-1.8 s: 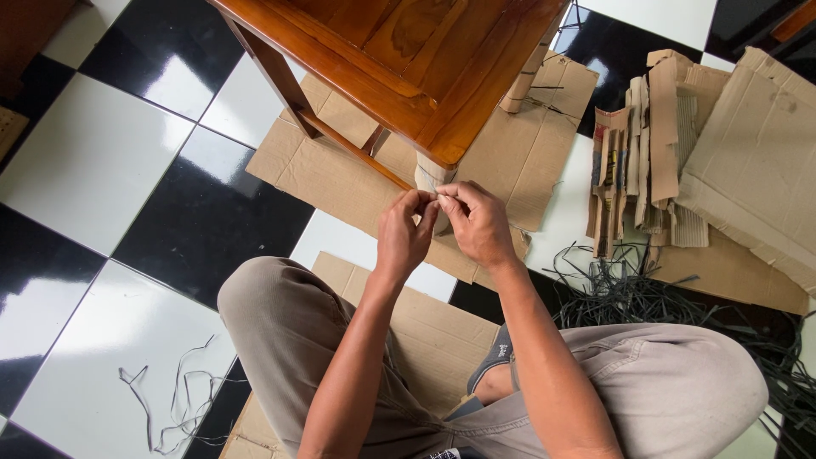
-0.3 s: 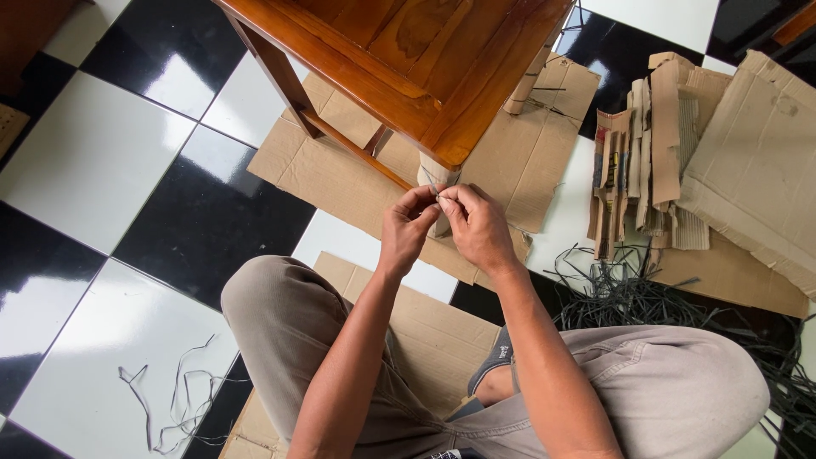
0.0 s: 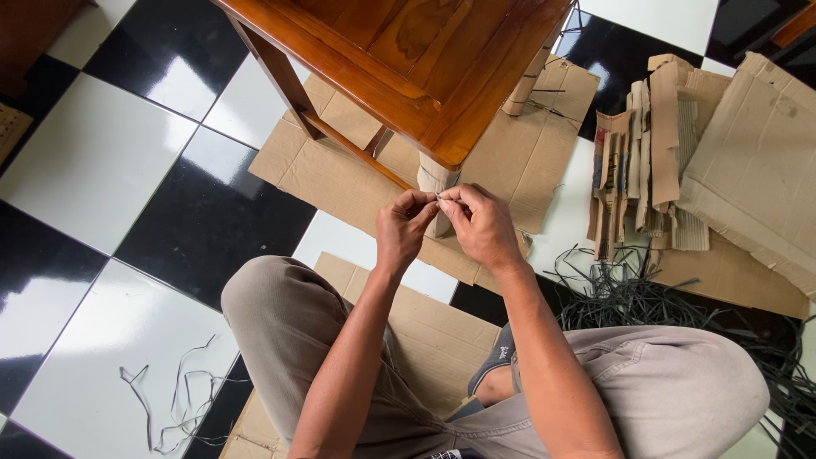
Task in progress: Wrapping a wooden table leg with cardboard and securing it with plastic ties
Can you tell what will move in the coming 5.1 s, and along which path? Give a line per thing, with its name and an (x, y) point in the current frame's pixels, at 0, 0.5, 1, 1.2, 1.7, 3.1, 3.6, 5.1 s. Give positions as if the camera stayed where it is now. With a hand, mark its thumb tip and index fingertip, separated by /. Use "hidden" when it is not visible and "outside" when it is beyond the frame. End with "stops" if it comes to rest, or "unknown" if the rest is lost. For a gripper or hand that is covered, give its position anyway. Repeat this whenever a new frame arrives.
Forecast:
black plastic tie: (436, 195) (441, 182) (445, 186) (445, 185) (440, 181) stops
left hand: (442, 205)/(437, 199) (420, 190)/(417, 192) (428, 218)/(426, 217) (439, 224)/(439, 223) (425, 223)/(427, 222) (436, 182)/(439, 183) (438, 182)/(441, 188) (438, 188)/(442, 193)
right hand: (443, 202)/(440, 200) (469, 188)/(472, 187) (470, 173)/(470, 171) (468, 174)/(467, 170) (461, 190)/(457, 187) (448, 185)/(444, 185) stops

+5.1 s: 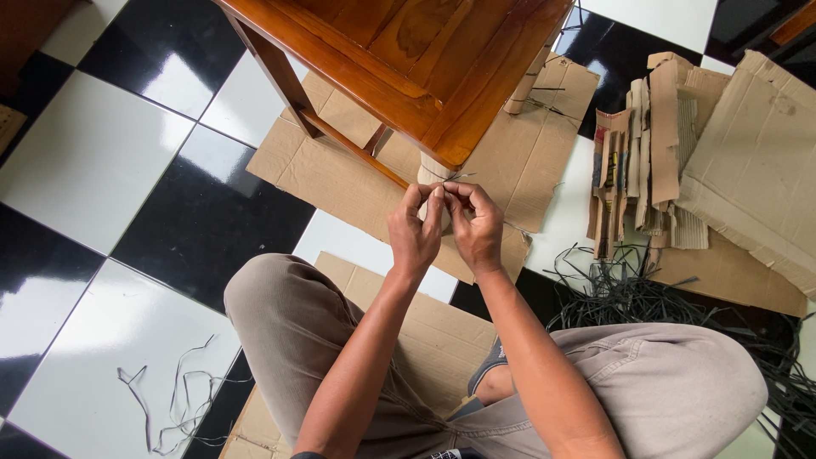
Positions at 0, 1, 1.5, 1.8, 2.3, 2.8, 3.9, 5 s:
left hand: (440, 191)/(443, 196) (447, 193)/(447, 182) (440, 191)/(444, 189) (441, 190)/(444, 190) (433, 187)/(433, 184) (447, 182)/(437, 179) (440, 188)/(440, 189) (510, 294)/(507, 291)
right hand: (448, 192)/(443, 186) (456, 184)/(447, 188) (452, 184)/(449, 192) (451, 183)/(449, 192) (464, 183)/(462, 190) (463, 190)/(463, 191) (464, 207)/(469, 211) (572, 300)/(578, 298)

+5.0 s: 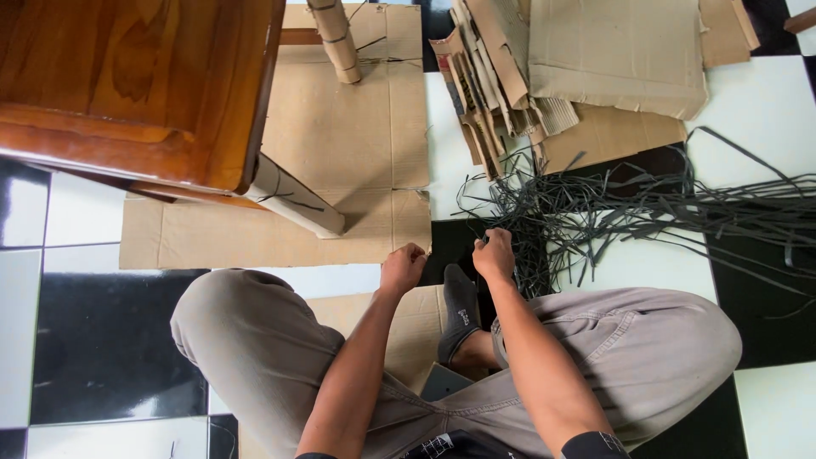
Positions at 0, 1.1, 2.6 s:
black plastic tie: (482, 240) (415, 225) (302, 185)
left hand: (423, 260)/(421, 258) (387, 275)/(387, 271) (239, 226)/(216, 189)
right hand: (481, 238)/(488, 232) (433, 208)/(430, 201) (295, 181)/(301, 183)

